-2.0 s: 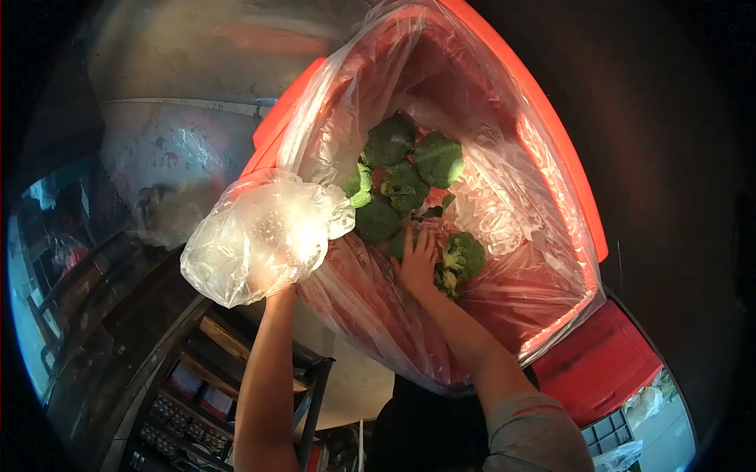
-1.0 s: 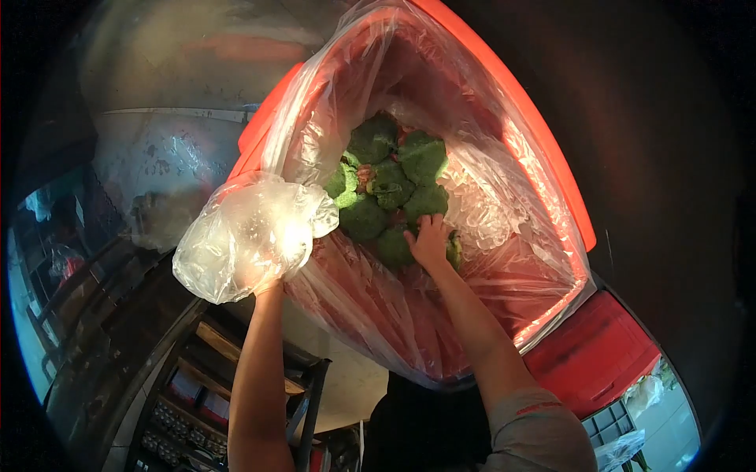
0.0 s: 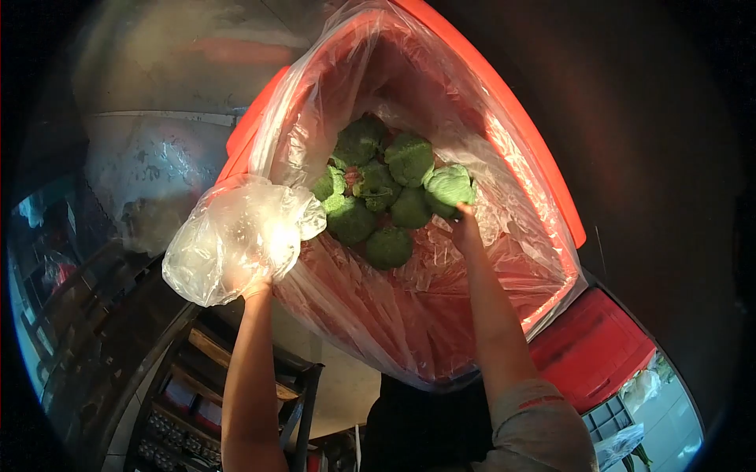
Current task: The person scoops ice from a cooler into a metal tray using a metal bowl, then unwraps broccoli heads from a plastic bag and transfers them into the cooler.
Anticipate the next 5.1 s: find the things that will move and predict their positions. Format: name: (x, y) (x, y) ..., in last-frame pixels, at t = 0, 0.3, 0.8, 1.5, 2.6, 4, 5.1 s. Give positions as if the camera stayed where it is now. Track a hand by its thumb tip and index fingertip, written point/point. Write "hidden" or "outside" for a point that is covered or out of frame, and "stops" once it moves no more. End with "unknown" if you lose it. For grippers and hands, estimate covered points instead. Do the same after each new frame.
crumpled clear plastic bag: (240, 240) (239, 241) (241, 222) outside (672, 439) (666, 367) (675, 339)
left hand: (251, 240)/(236, 230) (253, 240)/(239, 230) (254, 236)/(234, 230) outside (663, 449)/(675, 440) (686, 329)/(685, 328) (704, 331)/(705, 328)
right hand: (467, 206)/(466, 199) (440, 194)/(473, 186) (466, 262)/(475, 239) outside unknown

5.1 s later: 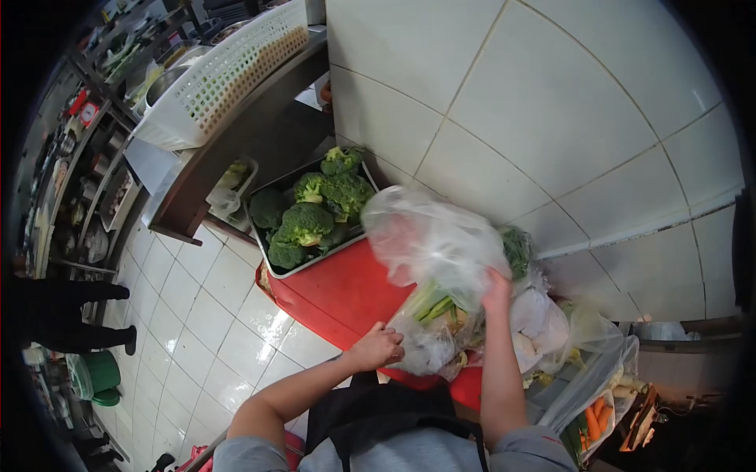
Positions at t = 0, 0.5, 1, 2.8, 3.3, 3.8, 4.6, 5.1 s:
crumpled clear plastic bag: (449, 254) (435, 338) (403, 355) (442, 319) (442, 319) hidden hidden hidden
loose clear plastic bag: (408, 230) (430, 330) (400, 353) hidden hidden hidden hidden hidden
bag of green onions: (443, 301) (478, 278) (470, 283) (479, 272) (479, 272) hidden hidden hidden
rectangular metal tray: (313, 215) (313, 215) (313, 215) (302, 308) (438, 396) (560, 445) outside outside
broccoli head: (346, 195) (346, 195) (346, 195) (324, 309) (468, 388) (595, 431) outside outside
broccoli head: (306, 224) (306, 224) (306, 224) (251, 310) (426, 416) (626, 455) outside outside
broccoli head: (287, 250) (287, 250) (287, 250) hidden hidden hidden outside outside
broccoli head: (312, 189) (312, 189) (312, 189) (289, 286) hidden hidden hidden outside
broccoli head: (341, 162) (341, 162) (341, 162) (315, 252) (496, 342) (622, 394) outside outside
left hand: (398, 359)/(393, 358) (407, 365)/(411, 359) (397, 334)/(398, 330) (224, 337)/(237, 334) unknown
right hand: (484, 273)/(486, 256) (409, 367)/(405, 349) (410, 346)/(415, 337) (346, 270)/(355, 260) unknown

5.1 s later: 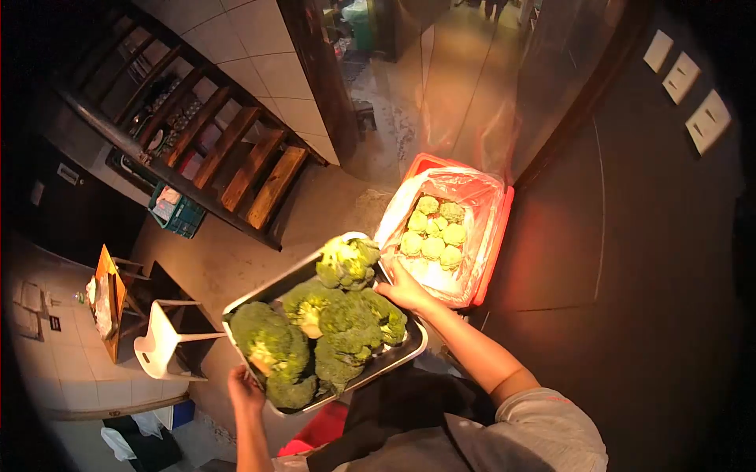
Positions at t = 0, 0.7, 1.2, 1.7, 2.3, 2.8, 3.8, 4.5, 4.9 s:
rectangular metal tray: (325, 324) (366, 223) (417, 168) (421, 170) (422, 182) (422, 187) (423, 184) (424, 182) (425, 178)
broccoli head: (348, 324) (393, 219) (444, 172) (447, 152) (426, 247) (402, 259) stops
broccoli head: (269, 340) (338, 218) (398, 161) (405, 161) (396, 154) (392, 150) (394, 153) (396, 151) (421, 143)
broccoli head: (291, 387) (328, 246) (382, 179) (388, 175) (382, 178) stops
broccoli head: (384, 319) (411, 234) (447, 186) (438, 189) (449, 196) stops
broccoli head: (340, 360) (370, 242) (417, 184) (421, 184) (415, 191) (411, 192) (412, 192) (411, 189) (422, 193)
broccoli head: (310, 307) (370, 209) (426, 158) (432, 161) (429, 165) stops
broccoli head: (348, 262) (407, 193) (453, 153) (461, 159) (459, 163) stops
broccoli head: hidden (325, 200) (388, 145) (398, 143) hidden hidden hidden hidden (400, 141)
left hand: (241, 367)/(242, 373) (309, 225)/(312, 223) (373, 163)/(373, 160) (383, 151)/(381, 150) stops
right hand: (376, 285)/(381, 264) (419, 218)/(421, 214) (462, 169)/(461, 170) (442, 153)/(460, 151) (432, 246)/(436, 253) (391, 260)/(408, 270) (392, 259)/(412, 258) (436, 178)/(447, 175) (416, 152)/(433, 141)

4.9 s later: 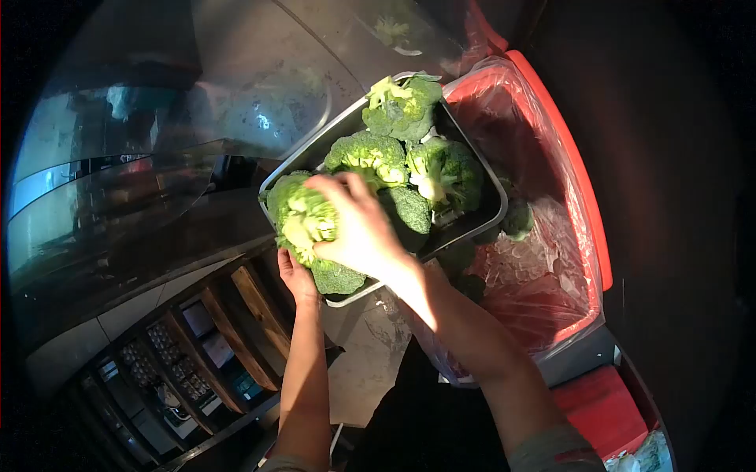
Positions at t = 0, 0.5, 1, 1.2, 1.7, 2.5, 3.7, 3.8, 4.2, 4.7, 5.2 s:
broccoli head: (310, 222) (502, 290) (488, 223) (489, 223) hidden hidden hidden hidden hidden (489, 228) (489, 228)
broccoli head: (338, 275) (336, 262) (320, 265) (318, 266) (333, 261) (428, 305) hidden hidden (458, 244) stops
broccoli head: (445, 173) (438, 171) (421, 172) (418, 172) (442, 172) (444, 171) (448, 173) (442, 168) (456, 186) (513, 272) (536, 248)
broccoli head: (405, 216) (393, 224) (377, 225) (374, 225) (394, 221) (394, 220) (397, 223) (395, 222) (387, 222) (377, 219) (378, 222)
broccoli head: (367, 163) (364, 166) (349, 163) (347, 162) (364, 161) (365, 161) (369, 163) (369, 163) (362, 160) (352, 160) (351, 162)
broccoli head: (400, 109) (400, 106) (382, 101) (381, 101) (399, 104) (401, 102) (407, 104) (407, 104) (397, 101) (383, 99) (385, 98)
broccoli head: (286, 195) (299, 203) stops
right hand: (327, 245)/(320, 183) (514, 290)/(511, 272) (485, 223)/(500, 223) (481, 228)/(497, 222) (458, 260)/(466, 241) (485, 321)/(454, 246) (462, 269)/(464, 239) (451, 222)/(453, 179) (464, 200)/(467, 155) (529, 264)/(522, 263) (520, 251)/(547, 240)

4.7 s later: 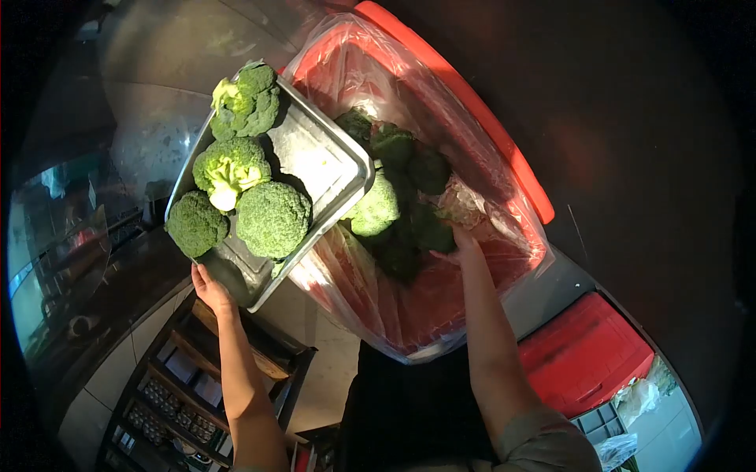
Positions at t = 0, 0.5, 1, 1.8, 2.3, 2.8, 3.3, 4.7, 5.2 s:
broccoli head: (435, 229) (457, 197) stops
broccoli head: (273, 218) (274, 221) (287, 215) (432, 262) (407, 240) hidden hidden hidden hidden
broccoli head: (233, 171) (232, 173) (257, 162) (260, 165) (262, 164) (225, 176) (344, 282) (434, 233) (431, 242)
broccoli head: (246, 103) (246, 100) (259, 99) (266, 99) (262, 98) (256, 102) (280, 143) (295, 168) (289, 161)
right hand: (447, 216)/(442, 217) (439, 204)/(465, 185) (286, 221)/(293, 172) (432, 258)/(451, 225) (406, 269)/(421, 232) (217, 212)/(195, 162) (339, 283)/(321, 226) (423, 233)/(456, 221) (406, 229)/(417, 189)

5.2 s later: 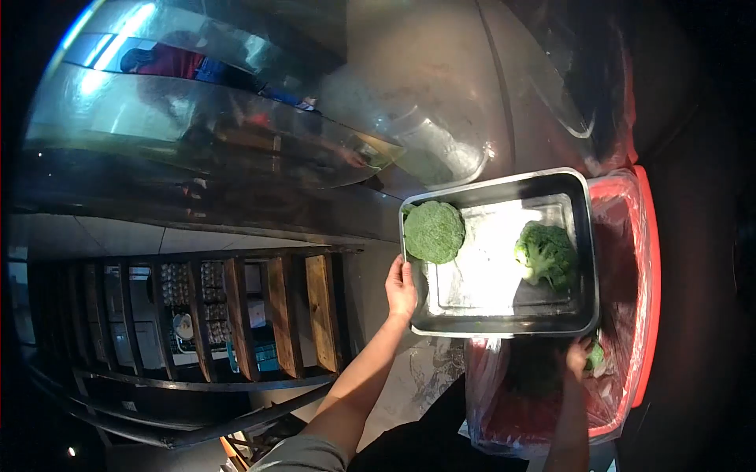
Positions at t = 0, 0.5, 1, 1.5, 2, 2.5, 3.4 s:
rectangular metal tray: (499, 254) (500, 255) (489, 237) (480, 234) (493, 239) (505, 251) (376, 298)
broccoli head: (546, 255) (545, 253) (564, 263) (528, 365) (533, 350) (532, 348) (529, 345)
broccoli head: (433, 231) (432, 232) (422, 227) (415, 225) (418, 229) (421, 240) (553, 263)
left hand: (407, 263)/(403, 255) (409, 266)/(405, 258) (403, 261)/(397, 254) (400, 259)/(394, 253) (403, 263)/(398, 258) (420, 285)/(410, 272) (353, 354)/(368, 352)
right hand: (552, 350)/(578, 328) (604, 311)/(626, 297) (567, 284)/(581, 229) (542, 360)/(520, 367) (538, 347)/(533, 365) (430, 280)/(416, 228) (538, 285)/(559, 259)

